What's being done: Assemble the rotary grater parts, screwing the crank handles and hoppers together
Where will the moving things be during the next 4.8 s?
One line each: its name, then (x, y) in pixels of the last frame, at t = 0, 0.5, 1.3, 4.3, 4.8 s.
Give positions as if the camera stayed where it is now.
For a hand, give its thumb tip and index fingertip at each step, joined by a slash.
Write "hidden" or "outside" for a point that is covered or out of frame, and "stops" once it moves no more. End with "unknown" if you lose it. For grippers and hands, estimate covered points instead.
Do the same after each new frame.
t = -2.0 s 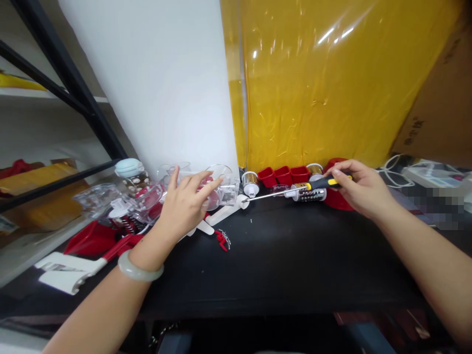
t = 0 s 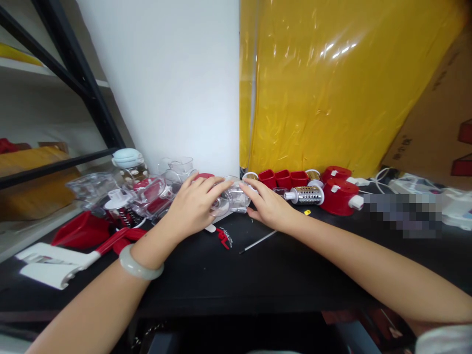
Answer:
clear plastic grater hopper: (223, 199) (224, 197) (214, 173) (206, 168) (206, 169)
clear plastic ring cap: (241, 200) (248, 201) (253, 212) (271, 199) (271, 199)
left hand: (220, 206)/(233, 183) (219, 205)/(231, 182) (218, 189)/(203, 160) (215, 183)/(194, 167) unknown
right hand: (250, 205)/(240, 183) (256, 208)/(245, 182) (251, 228)/(251, 213) (254, 213)/(242, 214) (246, 225)/(230, 213)

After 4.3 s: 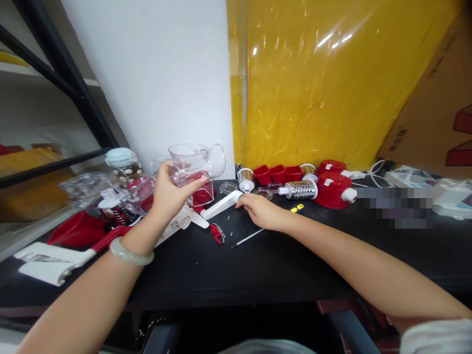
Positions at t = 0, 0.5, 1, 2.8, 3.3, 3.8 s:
clear plastic grater hopper: (195, 165) (194, 166) (193, 167) hidden (220, 179) (213, 164)
white crank handle with red knob: (220, 206) (220, 206) (220, 206) (287, 170) (291, 166) (275, 184)
right hand: (245, 209)/(234, 210) (237, 221)/(221, 209) (231, 228)/(207, 218) (299, 174)/(294, 170) (300, 173)/(298, 168) (288, 187)/(281, 183)

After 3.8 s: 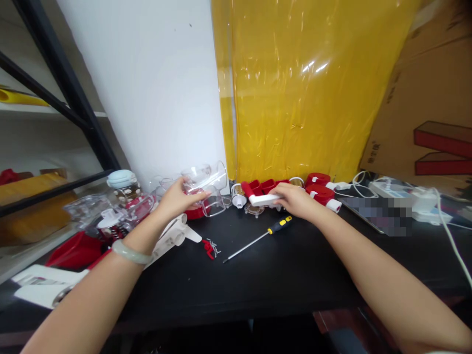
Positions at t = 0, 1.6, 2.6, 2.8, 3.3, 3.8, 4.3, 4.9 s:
black and yellow screwdriver: (264, 235) (264, 235) (264, 235) (264, 235) (264, 235) (263, 236) (263, 177) (262, 194)
clear plastic grater hopper: (206, 184) (207, 161) (221, 185) (221, 187) (219, 194) stops
white crank handle with red knob: (264, 199) (233, 225) (233, 225) (233, 225) (233, 225) (239, 223) (203, 196) (206, 196)
clear plastic ring cap: hidden (218, 200) (269, 186) (259, 193) (256, 200) stops
left hand: (211, 193)/(196, 183) (205, 165)/(200, 154) (215, 190)/(219, 177) (215, 194)/(220, 180) (222, 181)/(211, 158) (233, 225)/(238, 221) (204, 195)/(204, 193) (206, 202)/(203, 198)
right hand: (276, 201)/(269, 198) (220, 211)/(215, 197) (267, 195)/(263, 179) (256, 200)/(256, 188) (253, 203)/(255, 195) (271, 237)/(265, 229) (273, 189)/(270, 183) (276, 201)/(274, 193)

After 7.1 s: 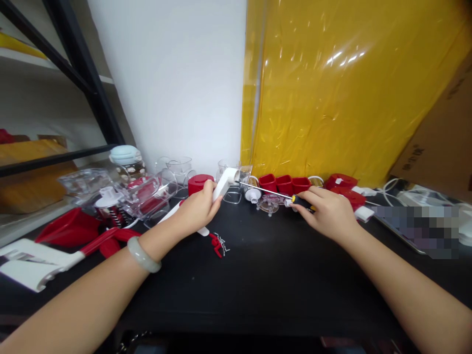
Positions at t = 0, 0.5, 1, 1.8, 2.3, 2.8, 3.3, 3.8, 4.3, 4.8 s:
black and yellow screwdriver: (283, 196) (283, 194) (286, 193) (284, 200) (284, 195) (290, 189) (283, 191) stops
right hand: (294, 204)/(298, 199) (296, 204)/(300, 200) (307, 201)/(301, 196) (294, 208)/(295, 208) (295, 205)/(303, 204) (307, 195)/(316, 182) (303, 200)/(302, 194) (311, 196)/(305, 188) (307, 199)/(303, 192) (306, 198)/(301, 189)

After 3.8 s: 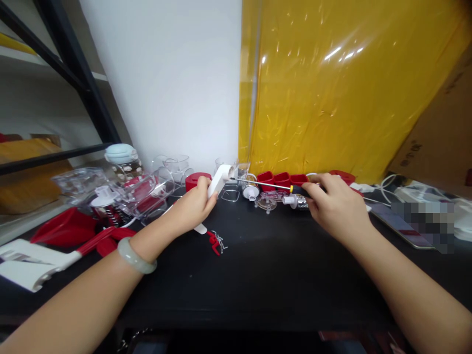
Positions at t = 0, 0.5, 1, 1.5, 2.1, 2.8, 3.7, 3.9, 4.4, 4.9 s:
right hand: (308, 193)/(302, 185) (305, 196)/(301, 189) (303, 195)/(298, 186) (309, 193)/(306, 191) (302, 197)/(306, 192) (302, 197)/(304, 194) (301, 199)/(307, 194) (302, 198)/(307, 194) (302, 200)/(304, 197) (300, 200)/(299, 197)

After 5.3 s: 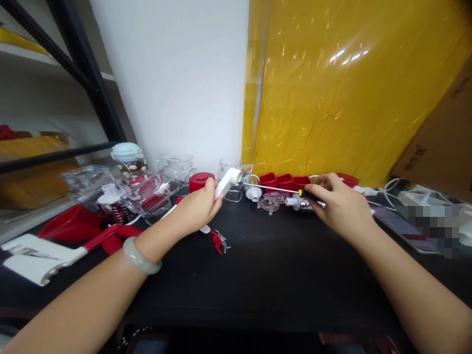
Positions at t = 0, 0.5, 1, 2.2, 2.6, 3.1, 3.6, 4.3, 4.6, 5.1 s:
black and yellow screwdriver: (291, 192) (285, 193) (283, 191) (286, 195) (284, 194) (284, 195) (281, 194) (286, 197) stops
right hand: (308, 197)/(305, 188) (303, 203)/(298, 197) (305, 201)/(299, 190) (300, 203)/(302, 200) (306, 203)/(298, 195) (305, 206)/(301, 199) (305, 205)/(297, 195) (304, 208)/(298, 201) (305, 205)/(302, 203) (305, 203)/(302, 195)

